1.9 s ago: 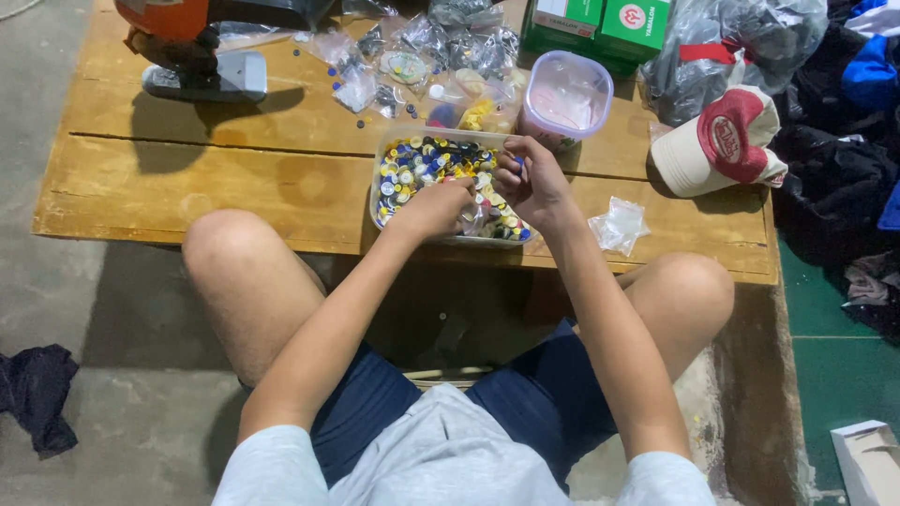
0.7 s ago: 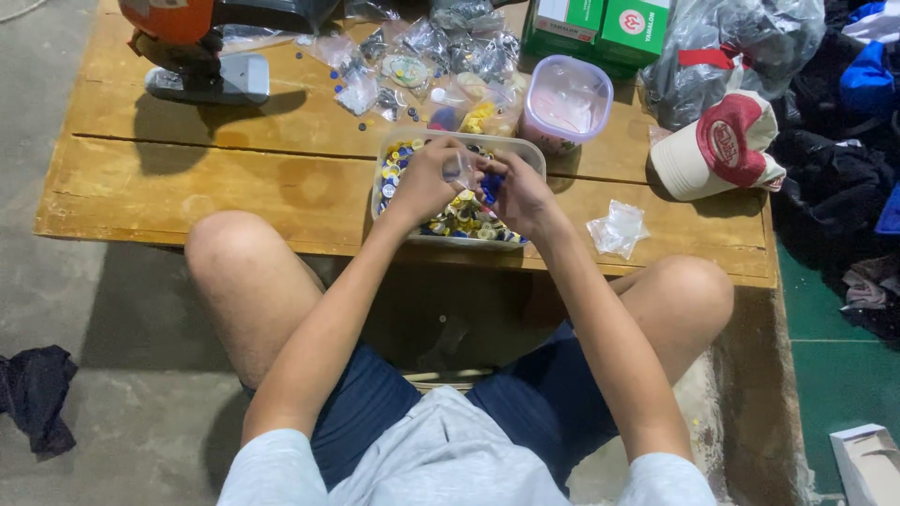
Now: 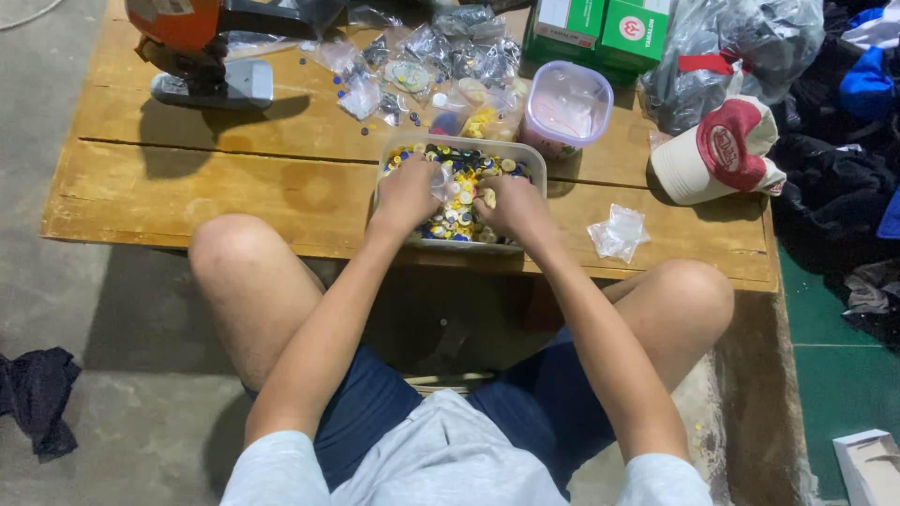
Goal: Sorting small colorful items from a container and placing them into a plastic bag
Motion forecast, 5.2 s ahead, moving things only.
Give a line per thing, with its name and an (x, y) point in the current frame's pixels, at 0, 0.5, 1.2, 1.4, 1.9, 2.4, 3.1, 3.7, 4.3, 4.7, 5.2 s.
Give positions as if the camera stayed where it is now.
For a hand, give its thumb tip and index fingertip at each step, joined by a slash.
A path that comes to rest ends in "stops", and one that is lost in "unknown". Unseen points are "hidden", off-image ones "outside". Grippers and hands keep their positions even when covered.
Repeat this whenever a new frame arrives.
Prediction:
small clear plastic bag: (442, 184) (440, 174) (458, 181) (457, 183) (451, 177) (440, 159) (431, 152) (449, 182) (444, 166) (454, 185) (450, 168)
left hand: (439, 200)/(440, 180) (432, 192)/(432, 172) (451, 186)/(462, 172) (447, 194)/(452, 178) (446, 192)/(447, 179) (449, 166)/(443, 161) (447, 160)/(444, 152) (442, 199)/(448, 184) (447, 180)/(453, 170) (449, 199)/(457, 185) (458, 180)/(457, 173)
right hand: (477, 201)/(476, 189) (484, 182)/(479, 166) (476, 177)/(477, 177) (476, 176)/(477, 178) (471, 176)/(474, 178) (479, 170)/(478, 171) (505, 155)/(506, 161) (507, 153)/(498, 157) (489, 158)/(490, 166) stops

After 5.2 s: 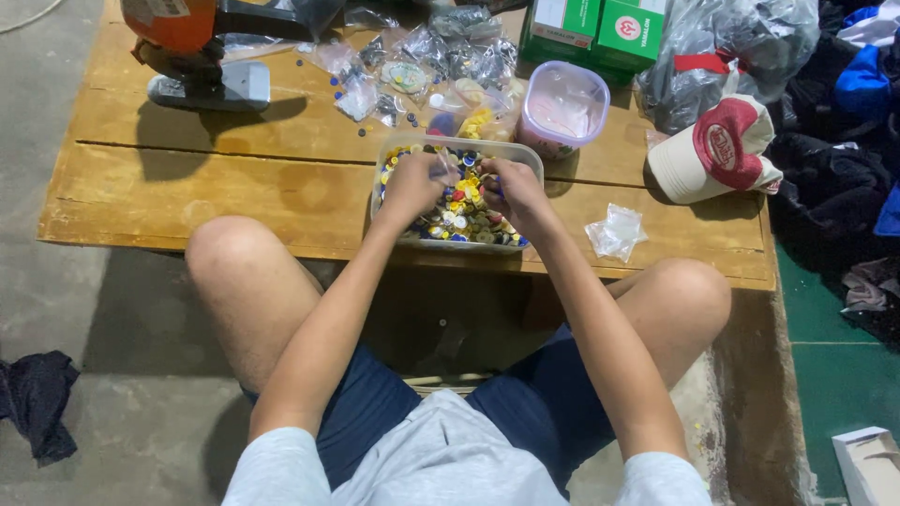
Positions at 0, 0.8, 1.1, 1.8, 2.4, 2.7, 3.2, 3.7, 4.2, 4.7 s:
small clear plastic bag: (446, 169) (437, 159) (441, 161) (442, 190) (444, 184) (445, 180) (448, 167) (453, 174) (456, 181) (444, 163)
left hand: (454, 181)/(454, 173) (460, 165)/(459, 162) (461, 166)/(461, 161) (437, 203)/(442, 186) (429, 196)/(436, 185) (437, 194)/(442, 182) (467, 170)/(470, 163) (475, 186)/(467, 176) (453, 186)/(474, 179) (462, 168)/(461, 162)
right hand: (480, 161)/(480, 170) (475, 174)/(472, 176) (477, 165)/(470, 173) (509, 142)/(495, 158) (503, 145)/(489, 159) (494, 152)/(479, 164) (481, 164)/(466, 172) (478, 166)/(467, 169) (472, 185)/(463, 173) (470, 174)/(461, 164)

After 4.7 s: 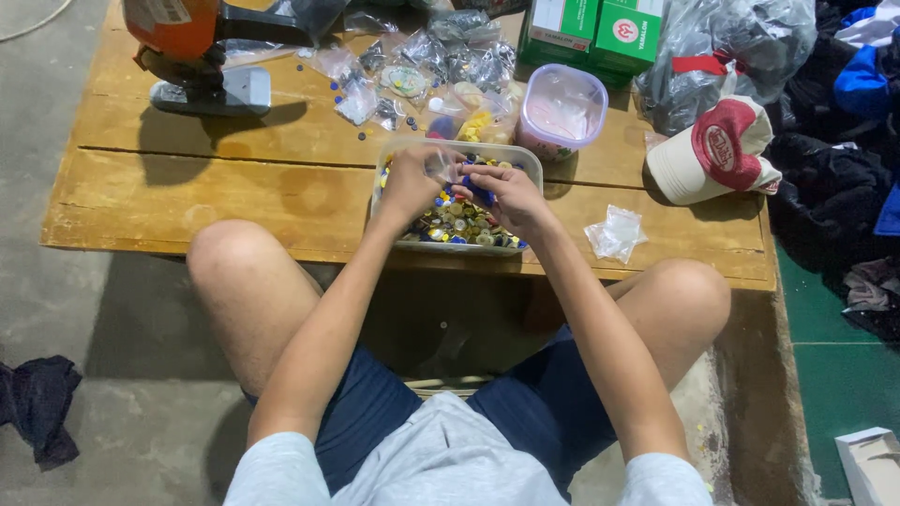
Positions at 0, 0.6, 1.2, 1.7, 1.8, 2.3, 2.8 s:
small clear plastic bag: (443, 166) (445, 185) (450, 187) (440, 166) (435, 161) (433, 159) (450, 192)
handful of blue buttons: (481, 191) hidden hidden hidden hidden hidden (510, 175)
left hand: (461, 171)/(460, 164) (433, 198)/(450, 184) (438, 196)/(449, 186) (455, 176)/(451, 170) (457, 175)/(455, 171) (465, 170)/(458, 162) (443, 205)/(454, 192)
right hand: (468, 176)/(459, 167) (487, 163)/(475, 170) (464, 196)/(466, 192) (460, 182)/(458, 176) (464, 172)/(464, 167) (467, 165)/(466, 162) (507, 149)/(502, 160)

